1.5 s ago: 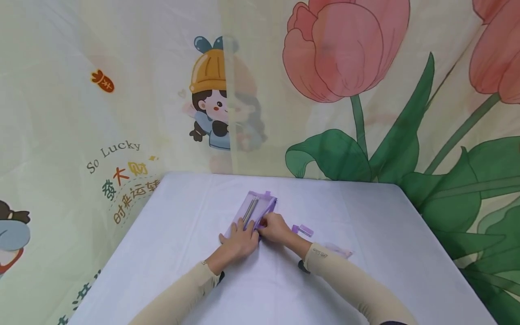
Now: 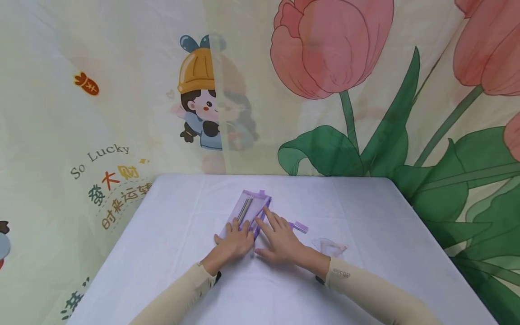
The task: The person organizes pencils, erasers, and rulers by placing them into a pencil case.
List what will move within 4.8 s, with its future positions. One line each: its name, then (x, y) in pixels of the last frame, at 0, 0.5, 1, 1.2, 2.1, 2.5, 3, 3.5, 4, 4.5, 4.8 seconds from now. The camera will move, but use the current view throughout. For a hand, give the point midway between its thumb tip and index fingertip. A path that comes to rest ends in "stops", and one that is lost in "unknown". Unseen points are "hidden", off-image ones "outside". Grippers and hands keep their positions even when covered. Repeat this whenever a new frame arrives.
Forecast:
light purple eraser: (301, 227) (301, 227) (301, 227) (301, 227) (300, 226) (299, 219) (281, 217) (263, 220) (258, 218) hidden hidden
right hand: (254, 235) (263, 235) (289, 223) (295, 223) (300, 229) (299, 224) (280, 221) (262, 225) (256, 225) (255, 228) (257, 223)

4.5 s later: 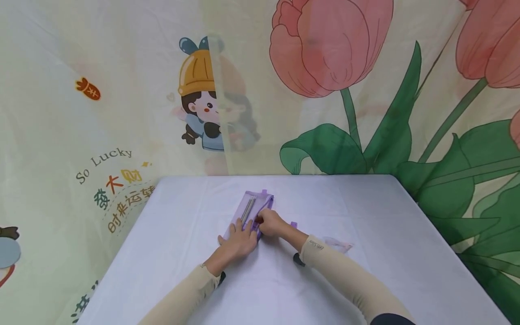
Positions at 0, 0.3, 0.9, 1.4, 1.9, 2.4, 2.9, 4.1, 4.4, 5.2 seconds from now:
dark purple eraser: (293, 226) (293, 226) (293, 226) (293, 226) (293, 226) (293, 226) (293, 226) (278, 217) (266, 219) (253, 219)
right hand: (258, 229) (259, 224) (285, 206) (305, 203) (316, 204) (316, 204) (301, 219) (276, 220) (264, 221) (258, 222)

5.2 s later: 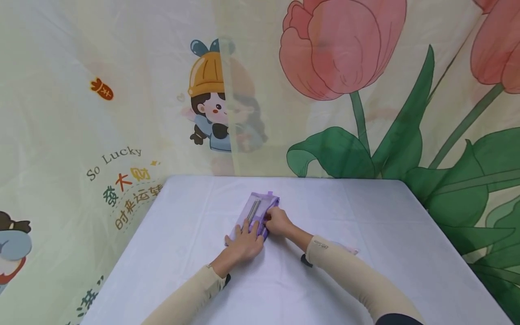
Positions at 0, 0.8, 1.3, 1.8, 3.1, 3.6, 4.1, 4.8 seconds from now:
clear triangle ruler: (338, 256) (338, 256) (338, 256) (338, 256) (337, 253) (317, 249) (277, 228) (266, 224)
right hand: (263, 224) (297, 215) unknown

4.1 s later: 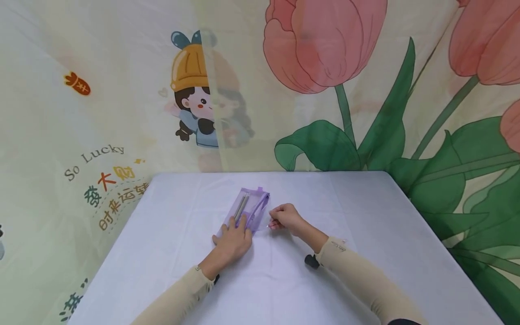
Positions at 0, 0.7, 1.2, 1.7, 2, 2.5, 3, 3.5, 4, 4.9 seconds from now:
clear triangle ruler: (266, 223) (255, 219) hidden hidden hidden hidden hidden hidden hidden hidden
pinkish transparent triangle ruler: (340, 243) (340, 243) (340, 243) (340, 243) (340, 243) (340, 243) (328, 246) (329, 245) (308, 233) (258, 221)
right hand: (267, 215) (251, 220) (274, 207) (286, 213) (302, 214) (317, 221) (325, 237) (325, 248) (313, 239) (262, 217)

